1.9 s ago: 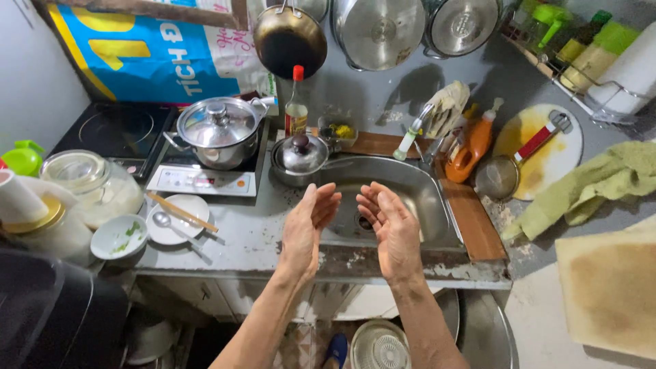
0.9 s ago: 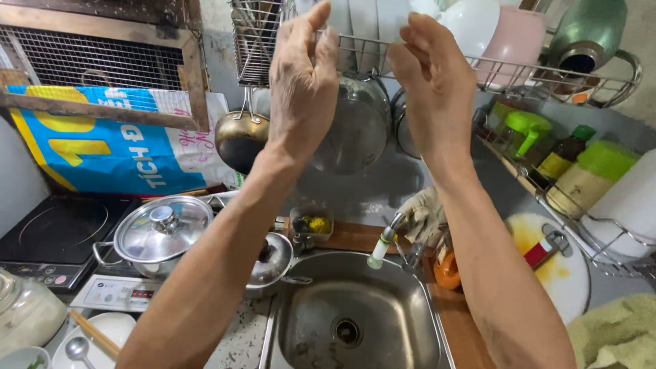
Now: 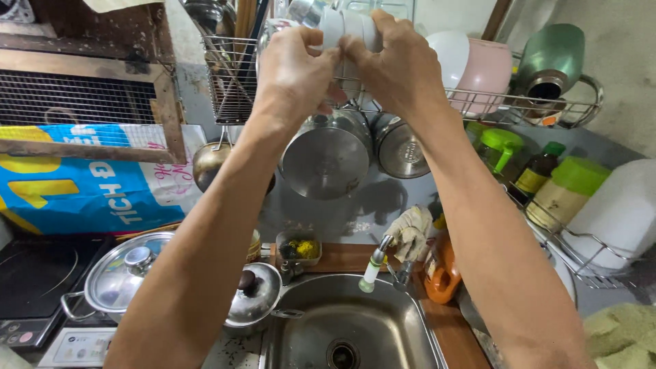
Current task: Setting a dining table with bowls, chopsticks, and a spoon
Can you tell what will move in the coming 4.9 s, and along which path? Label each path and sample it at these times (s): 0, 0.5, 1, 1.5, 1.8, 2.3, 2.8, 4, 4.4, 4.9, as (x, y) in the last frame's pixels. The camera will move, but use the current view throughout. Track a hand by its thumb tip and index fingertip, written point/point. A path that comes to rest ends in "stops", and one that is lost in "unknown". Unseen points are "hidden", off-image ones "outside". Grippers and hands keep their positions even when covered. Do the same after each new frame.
small white bowl: (331, 29) (339, 22) (339, 30) (340, 35) (357, 52) (400, 93) (287, 294) (228, 358) (313, 367) outside
small white bowl: (351, 28) (356, 19) (349, 22) (346, 31) (365, 49) (410, 91) (296, 290) (235, 355) (317, 368) outside
small white bowl: (368, 31) (371, 20) (360, 14) (352, 26) (372, 43) (420, 85) (306, 286) (242, 352) (322, 368) outside
left hand: (343, 49)/(321, 38) (357, 55)/(362, 66) (374, 61)/(373, 65) (363, 78)/(368, 74) (350, 73)/(331, 34) (300, 117)/(317, 69) (252, 302)/(282, 277) (191, 363)/(218, 341) (282, 354)/(308, 345) outside
right hand: (348, 40)/(369, 42) (365, 36)/(381, 2) (362, 31)/(381, 32) (380, 36)/(378, 34) unknown

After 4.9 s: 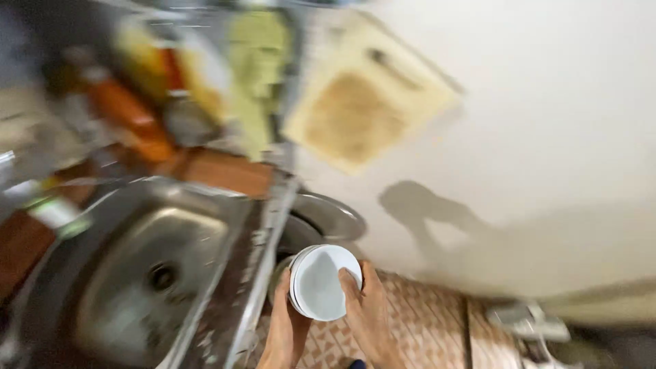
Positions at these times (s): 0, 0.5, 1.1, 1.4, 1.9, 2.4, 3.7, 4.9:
small white bowl: (320, 282) (534, 332) outside outside outside outside outside outside
small white bowl: (324, 282) (538, 335) outside outside outside outside outside outside
small white bowl: (329, 282) (542, 339) outside outside outside outside outside outside
left hand: (287, 274)/(315, 261) (523, 302)/(541, 311) outside outside outside outside outside outside
right hand: (344, 274)/(346, 278) (559, 347)/(550, 348) outside outside outside outside outside outside

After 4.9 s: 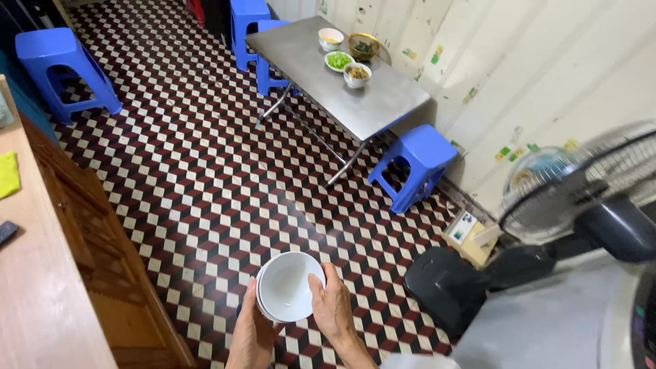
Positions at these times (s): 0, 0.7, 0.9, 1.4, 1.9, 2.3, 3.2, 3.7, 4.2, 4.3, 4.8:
small white bowl: (287, 289) (249, 163) (256, 135) (286, 75) (298, 62) (295, 42) (293, 42) (301, 43) (301, 50) stops
small white bowl: (290, 287) (250, 159) (258, 132) (288, 72) (300, 59) (296, 36) (327, 58) (319, 77) (318, 70) stops
small white bowl: (293, 286) (251, 155) (259, 127) (289, 67) (302, 55) (298, 33) (330, 56) (322, 75) (320, 68) (322, 62) (342, 83)
left hand: (251, 277)/(269, 271) (219, 138)/(233, 149) (229, 112)/(243, 125) (267, 51)/(276, 64) (284, 39)/(289, 49) (284, 21)/(288, 35) (289, 27)/(287, 42) (295, 36)/(296, 42) (294, 44)/(296, 48) stops
right hand: (313, 274)/(313, 275) (269, 152)/(271, 155) (273, 128)/(275, 134) (301, 72)/(301, 79) (311, 59)/(316, 67) (309, 37)/(309, 45) (338, 61)/(334, 68) (330, 79)/(330, 86) (328, 72)/(331, 79) (329, 67)/(334, 73) (343, 88)/(347, 98)

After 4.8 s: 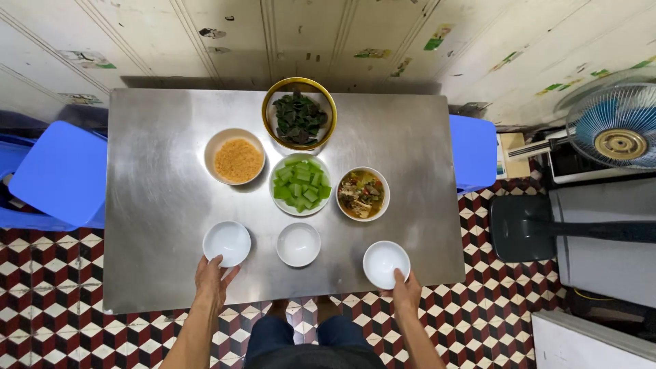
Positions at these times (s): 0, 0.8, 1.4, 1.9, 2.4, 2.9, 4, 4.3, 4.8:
small white bowl: (386, 264) (382, 238) stops
bowl of meat soup: (363, 194) (363, 194) (363, 194) (362, 194) (357, 175) (356, 169) stops
left hand: (220, 258)/(214, 251) (244, 287)/(224, 292) (258, 282)/(239, 285) (240, 280)/(226, 282) (231, 266)/(216, 267) (225, 265)/(211, 266) (228, 270)/(214, 273) (229, 261)/(214, 261) (219, 203)/(215, 205)
right hand: (395, 270)/(402, 265) (392, 240)/(391, 235) (399, 209)/(392, 211) (387, 202)/(381, 209) (381, 188)/(374, 192) (378, 184)/(372, 182) (339, 215)/(344, 205) (346, 211)/(348, 198) (323, 215)/(327, 209)

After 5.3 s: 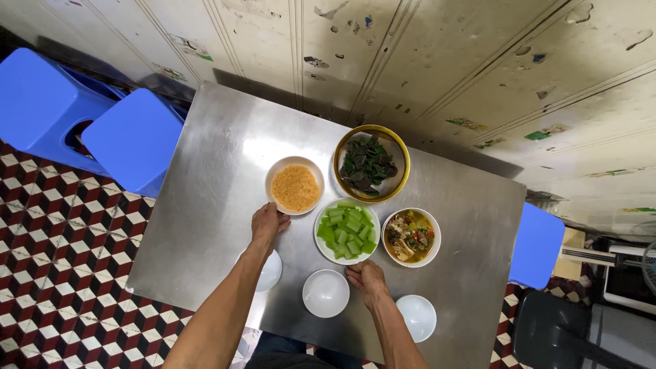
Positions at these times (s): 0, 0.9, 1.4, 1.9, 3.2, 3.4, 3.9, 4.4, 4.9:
small white bowl: (264, 270) (264, 270) (264, 270) (264, 270) (265, 275) (266, 285) stops
small white bowl: (325, 293) (325, 293) (325, 293) (331, 286) (336, 283) stops
small white bowl: (415, 318) (415, 318) (415, 318) (415, 318) (387, 286) (385, 289) stops
left hand: (273, 205)/(282, 207) (271, 215)/(268, 213) (303, 307)/(293, 295) (314, 303)/(314, 287) (261, 287)/(262, 281) (265, 290)/(268, 288) (231, 236)/(223, 223) (330, 299)/(335, 287) (366, 306)/(359, 287)
right hand: (352, 267)/(353, 260) (350, 264)/(355, 256) (388, 280)/(397, 264) (349, 319)/(351, 289) (393, 307)/(388, 305) (391, 309)/(388, 306) (418, 326)/(412, 324) (391, 301)/(379, 294) (423, 339)/(424, 323)

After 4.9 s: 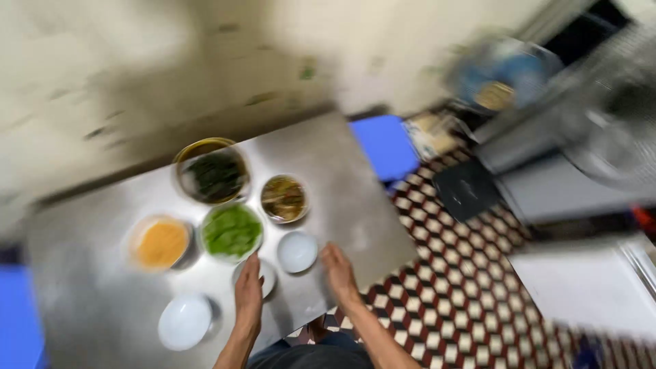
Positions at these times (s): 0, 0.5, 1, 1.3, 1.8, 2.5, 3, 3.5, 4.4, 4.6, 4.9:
left hand: (255, 260)/(254, 255) (368, 295)/(370, 290) outside outside outside outside outside outside outside outside outside
right hand: (326, 251)/(329, 243) (394, 328)/(380, 325) outside outside outside outside outside outside outside outside outside

